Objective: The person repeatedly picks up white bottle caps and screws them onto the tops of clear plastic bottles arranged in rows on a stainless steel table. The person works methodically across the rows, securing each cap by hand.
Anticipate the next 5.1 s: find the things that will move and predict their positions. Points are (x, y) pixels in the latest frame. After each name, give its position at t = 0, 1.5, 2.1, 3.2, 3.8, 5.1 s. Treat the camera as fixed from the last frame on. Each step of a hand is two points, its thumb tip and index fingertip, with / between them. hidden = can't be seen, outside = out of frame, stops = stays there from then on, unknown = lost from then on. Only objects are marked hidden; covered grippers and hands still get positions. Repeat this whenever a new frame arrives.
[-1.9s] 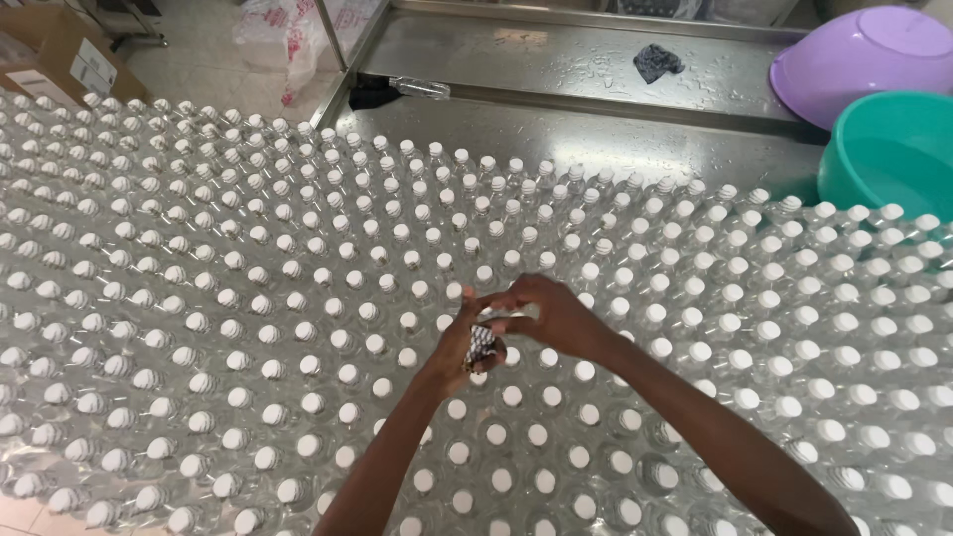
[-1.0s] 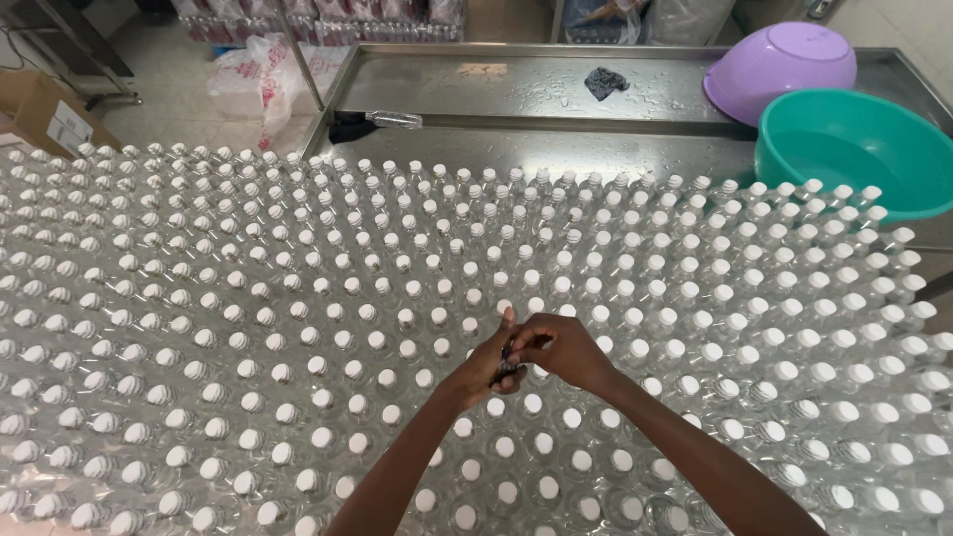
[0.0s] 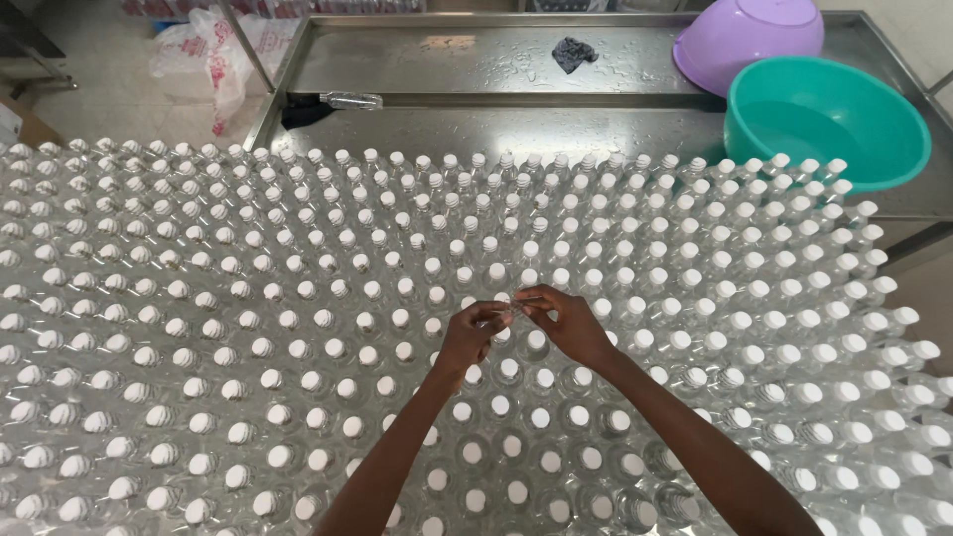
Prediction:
clear plastic cap seal: (511, 305) (534, 246) (517, 242) hidden hidden hidden
clear plastic cap seal: hidden hidden hidden hidden (447, 302) (490, 263)
left hand: (508, 319)/(507, 310) (530, 248)/(524, 231) (513, 258)/(510, 230) (422, 283)/(457, 305) (425, 296)/(461, 316) (486, 266)/(486, 253)
right hand: (526, 312)/(515, 296) (544, 254)/(535, 237) (531, 255)/(523, 242) (444, 336)/(437, 303) (457, 312)/(449, 298) (501, 265)/(495, 254)

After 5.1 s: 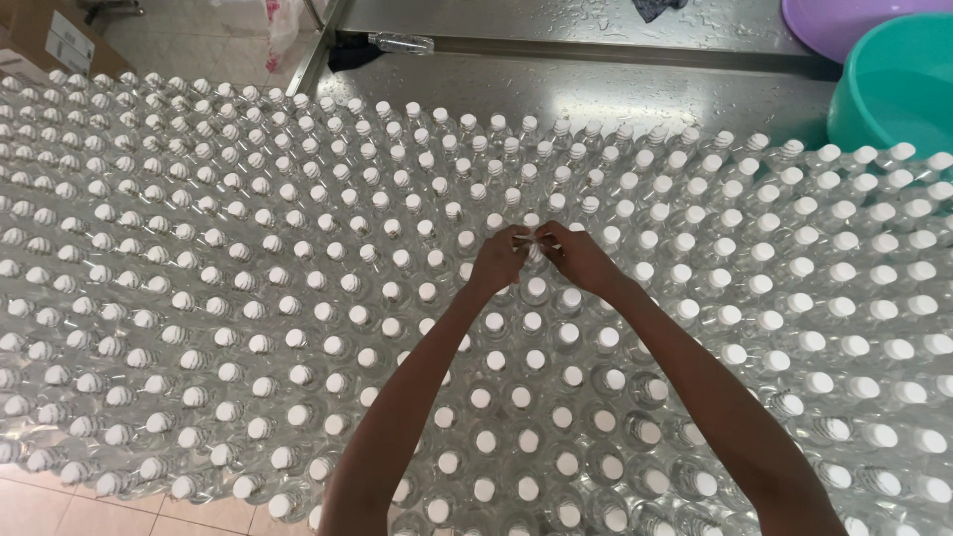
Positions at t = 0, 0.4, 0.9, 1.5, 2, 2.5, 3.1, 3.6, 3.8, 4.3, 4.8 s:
bundle of printed plastic cap seals: hidden hidden hidden hidden (444, 332) (487, 364) hidden hidden hidden hidden hidden
clear plastic cap seal: (532, 240) (535, 248) (538, 247) (502, 258) hidden hidden hidden hidden hidden hidden hidden
left hand: (526, 246)/(528, 231) (527, 255)/(526, 235) (533, 263)/(528, 228) (453, 302)/(451, 275) (424, 285)/(465, 291) (482, 305)/(507, 328) (519, 284)/(519, 270) (521, 281)/(523, 268) (524, 281)/(522, 268) (525, 280)/(524, 269) (534, 273)/(528, 271)
right hand: (543, 246)/(537, 234) (540, 258)/(531, 231) (545, 260)/(535, 237) (530, 267)/(523, 255) (501, 290)/(499, 264) (493, 358)/(492, 341) (538, 273)/(537, 264) (534, 276)/(528, 265) (537, 274)/(529, 266) (539, 282)/(530, 270) (549, 290)/(542, 281)

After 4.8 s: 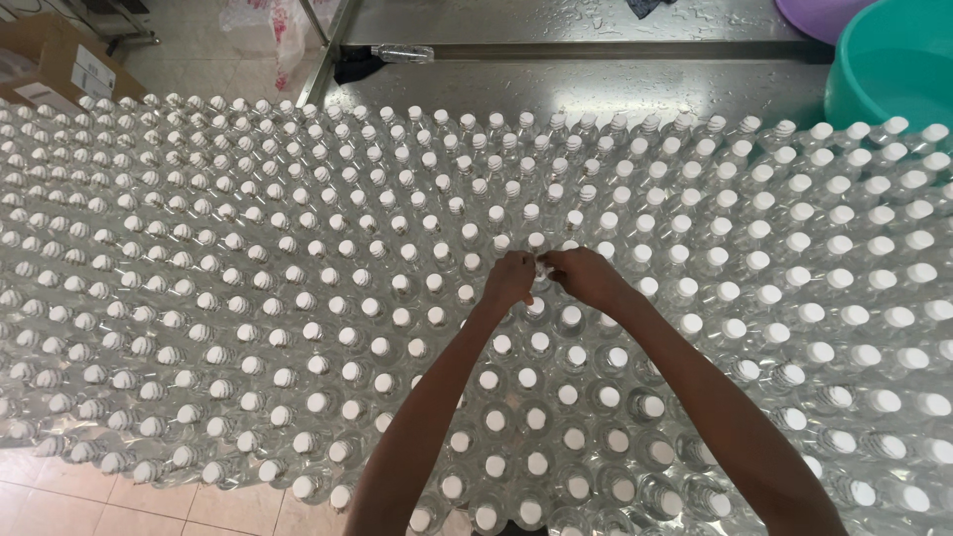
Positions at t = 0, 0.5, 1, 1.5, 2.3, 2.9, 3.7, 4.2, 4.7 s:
bundle of printed plastic cap seals: hidden hidden hidden hidden hidden (460, 311) (499, 351) hidden hidden
clear plastic cap seal: hidden hidden hidden hidden hidden hidden hidden (568, 260) (570, 233)
left hand: (533, 257)/(529, 257) (539, 255)/(531, 262) (543, 275)/(535, 264) (536, 269)/(539, 264) (502, 251)/(506, 252) (461, 268)/(486, 271) (500, 299)/(532, 319) (543, 276)/(546, 265) (560, 234)/(558, 226)
right hand: (549, 272)/(542, 265) (542, 275)/(539, 270) (545, 278)/(543, 268) (550, 273)/(548, 271) (541, 283)/(528, 264) (540, 283)/(526, 276) (514, 349)/(509, 327) (576, 264)/(572, 254) (573, 232)/(566, 227)

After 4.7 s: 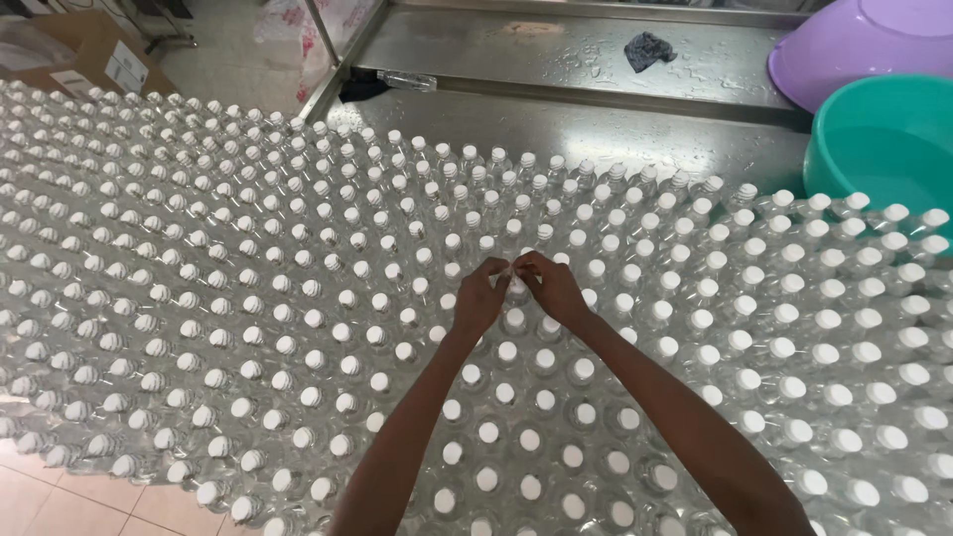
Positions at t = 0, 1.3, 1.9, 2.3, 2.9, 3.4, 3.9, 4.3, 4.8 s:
clear plastic cap seal: (512, 270) (517, 279) (503, 283) (479, 308) hidden hidden hidden hidden hidden
clear plastic cap seal: hidden hidden hidden hidden hidden hidden (479, 313) (476, 288) (499, 311)
left hand: (506, 270)/(508, 262) (515, 290)/(511, 274) (501, 301)/(496, 268) (448, 317)/(446, 298) (418, 310)/(471, 318) (434, 321)/(479, 336) (475, 322)/(479, 311) (450, 291)/(455, 285) (498, 321)/(496, 302)
right hand: (518, 269)/(513, 263) (525, 287)/(517, 273) (518, 292)/(511, 271) (514, 295)/(513, 296) (457, 345)/(460, 328) (451, 369)/(447, 354) (492, 317)/(478, 298) (496, 296)/(481, 280) (519, 312)/(501, 295)

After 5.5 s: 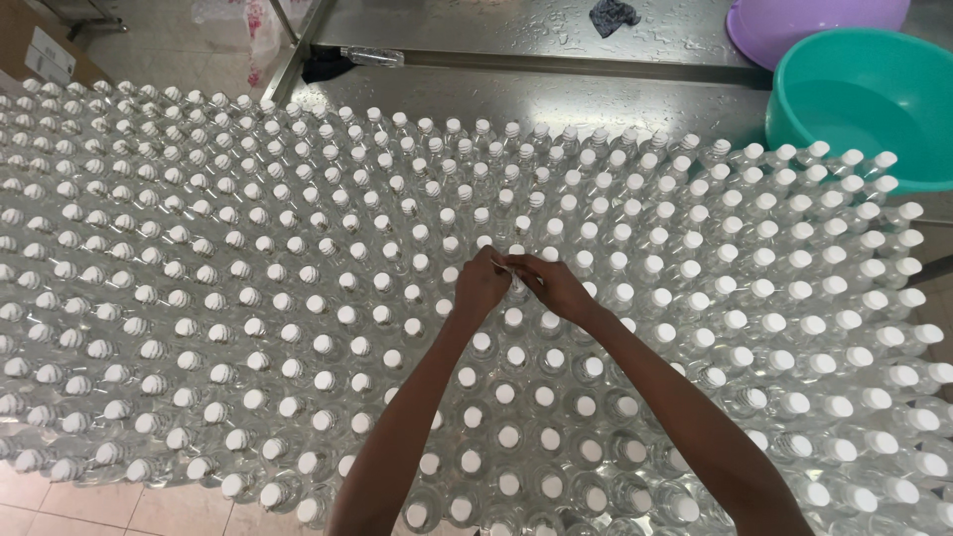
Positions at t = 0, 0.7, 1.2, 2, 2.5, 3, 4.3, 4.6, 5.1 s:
clear plastic cap seal: (505, 266) (519, 281) (507, 280) hidden hidden hidden hidden hidden hidden
left hand: (503, 270)/(499, 264) (511, 271)/(509, 279) (499, 266)/(497, 267) (480, 292)/(485, 289) (461, 285)/(501, 303) (490, 285)/(514, 312) (498, 302)/(504, 299) (507, 304)/(507, 302) (511, 309)/(507, 310)
right hand: (521, 273)/(504, 260) (532, 279)/(519, 265) (509, 296)/(507, 275) (514, 294)/(508, 286) (509, 298)/(504, 281) (504, 331)/(505, 316) (519, 312)/(507, 299) (523, 319)/(515, 308) (519, 337)/(514, 307)

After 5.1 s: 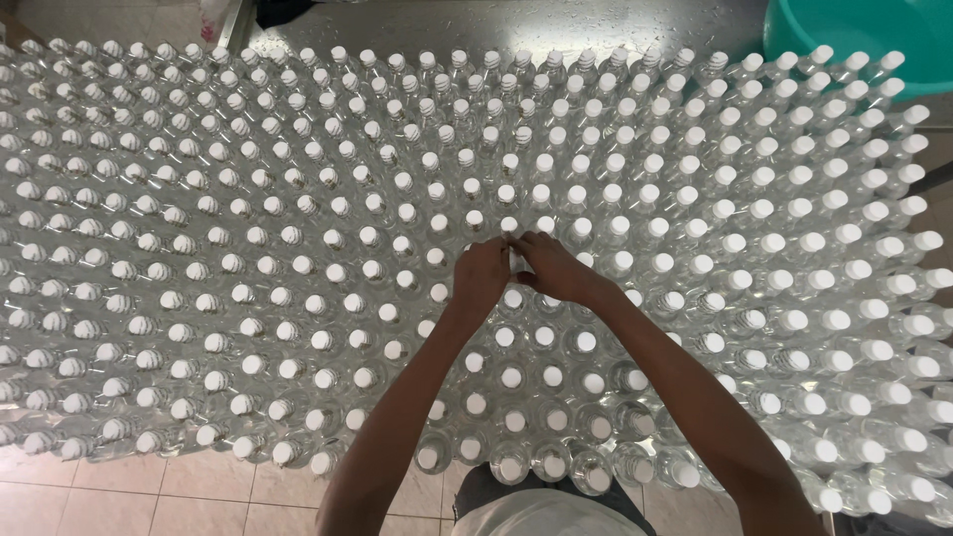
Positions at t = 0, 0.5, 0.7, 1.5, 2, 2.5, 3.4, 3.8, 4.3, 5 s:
bundle of printed plastic cap seals: hidden hidden hidden (465, 283) (495, 292) hidden hidden hidden hidden hidden
clear plastic cap seal: hidden hidden hidden hidden hidden (538, 237) (544, 246) (549, 251) (550, 255) (508, 258)
left hand: (505, 250)/(501, 252) (479, 240)/(481, 239) (463, 249)/(466, 247) (443, 235)/(482, 247) (491, 242)/(520, 265) (528, 243)/(524, 232) (539, 240)/(531, 251) (543, 247)/(540, 250) (548, 263)/(540, 248) (493, 251)/(487, 240)
right hand: (514, 277)/(507, 247) (508, 270)/(499, 250) (511, 270)/(501, 259) (480, 277)/(484, 251) (516, 284)/(512, 267) (556, 244)/(544, 227) (558, 254)/(539, 238) (562, 258)/(542, 240) (556, 271)/(538, 241) (545, 270)/(535, 266)

